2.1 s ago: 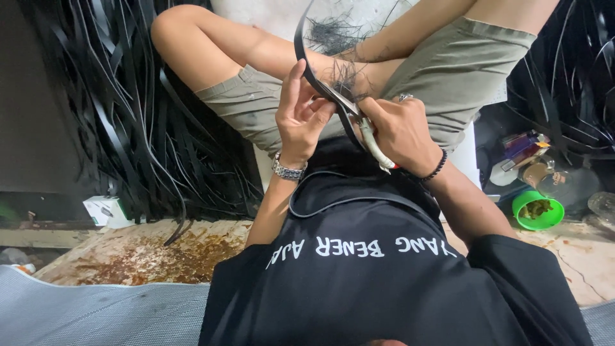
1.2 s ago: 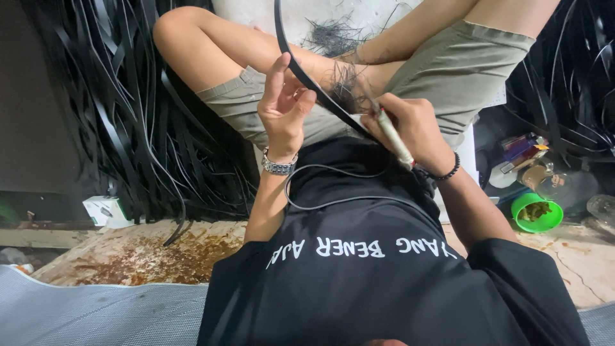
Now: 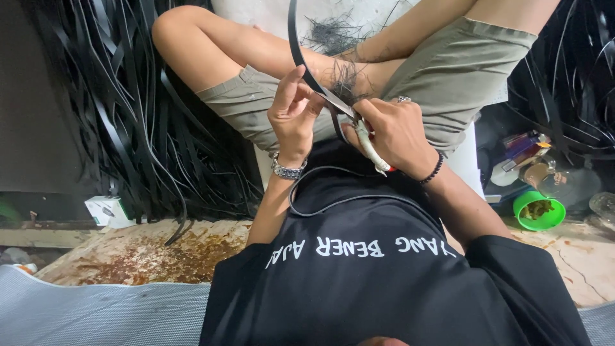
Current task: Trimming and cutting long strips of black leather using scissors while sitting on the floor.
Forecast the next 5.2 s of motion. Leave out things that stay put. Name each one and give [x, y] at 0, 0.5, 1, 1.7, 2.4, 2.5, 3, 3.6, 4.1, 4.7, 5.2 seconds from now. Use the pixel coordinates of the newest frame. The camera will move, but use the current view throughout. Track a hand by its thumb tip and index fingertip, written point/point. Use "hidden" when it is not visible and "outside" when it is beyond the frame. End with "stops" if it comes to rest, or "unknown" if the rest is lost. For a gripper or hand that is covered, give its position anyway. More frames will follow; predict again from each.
left hand: [326, 100]/[303, 69] [329, 102]/[305, 70] [328, 102]/[306, 70] [323, 99]/[292, 57] [315, 95]/[281, 66] [315, 95]/[281, 66] [314, 94]/[299, 59] [311, 90]/[311, 81] [314, 92]/[315, 87] [325, 97]/[310, 75] [330, 102]/[317, 76]

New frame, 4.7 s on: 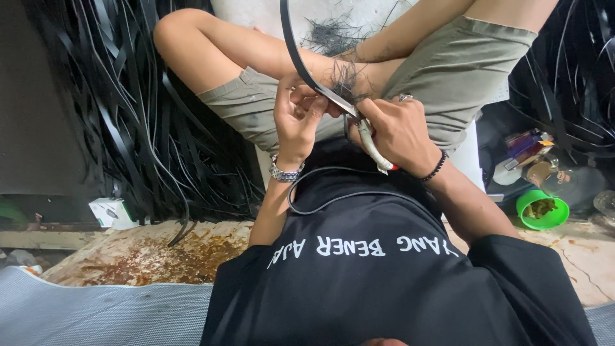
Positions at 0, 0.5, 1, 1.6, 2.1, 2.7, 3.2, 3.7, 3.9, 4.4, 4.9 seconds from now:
red and white handled scissors: [361, 121] [363, 121] [369, 121] [370, 124] [361, 121] [362, 116] [376, 107] [377, 111] [360, 119] stops
long black leather strip: [342, 111] [344, 111] [346, 107] [337, 115] [337, 114] [343, 113] [349, 114] [340, 117] [340, 120] [344, 124] [350, 134]
left hand: [324, 97]/[309, 75] [330, 102]/[316, 76] [335, 104]/[328, 83] [306, 88]/[287, 70] [322, 97]/[306, 72] [336, 104]/[322, 72] [344, 108]/[336, 78] [303, 85]/[292, 69] [307, 89]/[295, 70] [325, 97]/[310, 68] [337, 106]/[326, 75]
right hand: [353, 122]/[364, 117] [357, 121]/[368, 120] [351, 121]/[363, 118] [359, 131]/[369, 116] [352, 121]/[363, 117] [359, 116]/[368, 113] [355, 112]/[371, 117] [360, 117]/[368, 117] [351, 123]/[362, 113] [351, 123]/[365, 115] [360, 110]/[368, 112]

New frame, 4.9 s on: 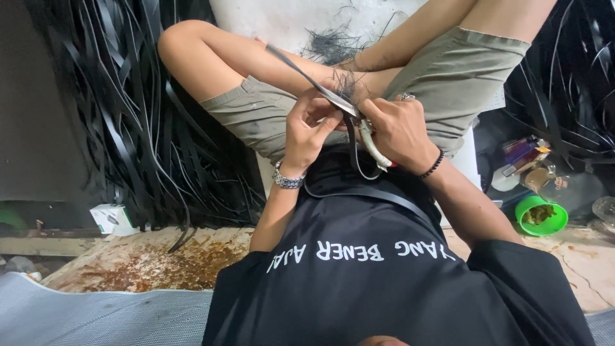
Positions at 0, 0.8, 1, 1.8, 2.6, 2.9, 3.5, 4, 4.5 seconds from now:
red and white handled scissors: [362, 121] [366, 128] [362, 127] [360, 123] [360, 124] [360, 123] [365, 125] [378, 111] [427, 94]
long black leather strip: [352, 139] [347, 148] [349, 155] [353, 166] [351, 172] [351, 172] [353, 177] [347, 177] [341, 183]
left hand: [339, 113]/[328, 82] [307, 88]/[295, 63] [317, 96]/[305, 69] [327, 103]/[312, 73] [323, 102]/[307, 77] [324, 103]/[309, 77] [334, 109]/[317, 77] [326, 108]/[311, 79] [301, 99]/[288, 71]
right hand: [361, 116]/[369, 119] [359, 125]/[374, 130] [356, 129]/[367, 126] [354, 126]/[365, 124] [353, 126]/[366, 124] [354, 124]/[367, 122] [358, 126]/[368, 120] [371, 118]/[387, 107] [435, 106]/[447, 90]

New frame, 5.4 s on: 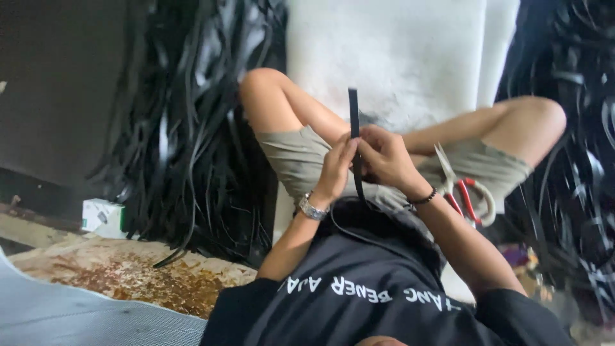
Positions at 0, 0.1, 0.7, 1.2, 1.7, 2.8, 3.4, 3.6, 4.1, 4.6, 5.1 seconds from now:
long black leather strip: [359, 187] [359, 191] [327, 144] [268, 119] [181, 49] hidden hidden hidden hidden hidden hidden
long black leather strip: hidden hidden hidden hidden hidden hidden hidden hidden hidden [571, 56] [557, 72]
left hand: [352, 139]/[366, 138] [344, 133]/[360, 138] [335, 158]/[344, 156] [268, 145]/[275, 148] [157, 177]/[173, 183] [420, 80]/[432, 70] [545, 98]/[562, 73] [551, 101]/[571, 73] [556, 98]/[570, 69] [547, 55]/[548, 45] [509, 86]/[521, 83]
right hand: [355, 142]/[354, 142] [345, 151]/[349, 152] [331, 88]/[325, 95] outside outside [509, 100]/[527, 77] [525, 99]/[546, 83] [537, 100]/[555, 78] [550, 94]/[575, 69] [539, 76]/[562, 69] [533, 74]/[539, 73]

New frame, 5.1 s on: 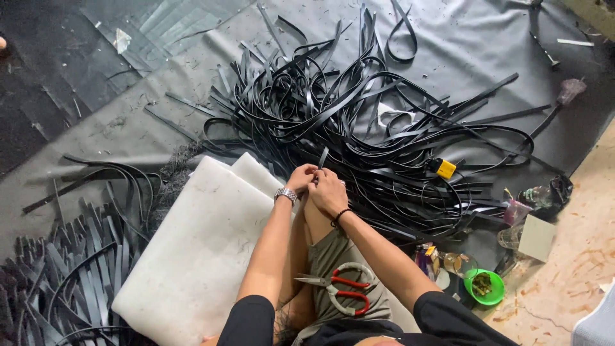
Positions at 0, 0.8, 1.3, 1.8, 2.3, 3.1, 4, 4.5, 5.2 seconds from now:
red and white handled scissors: [337, 285] [337, 285] [337, 285] [337, 285] [337, 285] [337, 285] [319, 298] [319, 298] outside
long black leather strip: [323, 159] [308, 181] [270, 237] [240, 298] [128, 331] [225, 293] outside outside outside
left hand: [316, 177]/[319, 168] [306, 197]/[310, 192] [263, 291]/[277, 288] outside outside [253, 342]/[279, 318] outside/[237, 345] outside outside
right hand: [313, 183]/[315, 175] [313, 222]/[312, 220] [280, 273]/[274, 296] [245, 261]/[240, 274] [60, 309]/[44, 307] [249, 306]/[246, 318] [317, 308]/[318, 289] [323, 314]/[321, 293] outside

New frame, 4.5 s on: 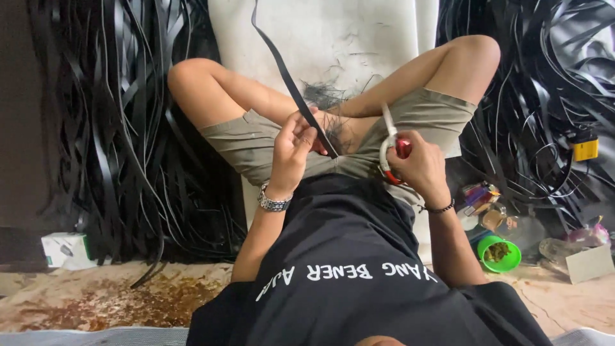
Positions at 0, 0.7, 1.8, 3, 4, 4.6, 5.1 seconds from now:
red and white handled scissors: [392, 142] [361, 176] [357, 178] [358, 175] [364, 169] [369, 173] [356, 177]
long black leather strip: [293, 91] [293, 114] [287, 124] [298, 122] [307, 124] [286, 123] [287, 124]
left hand: [313, 128]/[311, 106] [321, 149]/[299, 112] [314, 152]/[283, 118] [327, 160]/[301, 124] [335, 163]/[309, 126] [305, 145]/[278, 113] [315, 150]/[285, 121]
right hand: [389, 155]/[400, 138] [344, 186]/[353, 163] [343, 183]/[354, 172] [343, 183]/[355, 167] [350, 174]/[349, 168] [357, 173]/[356, 165] [341, 187]/[349, 168]

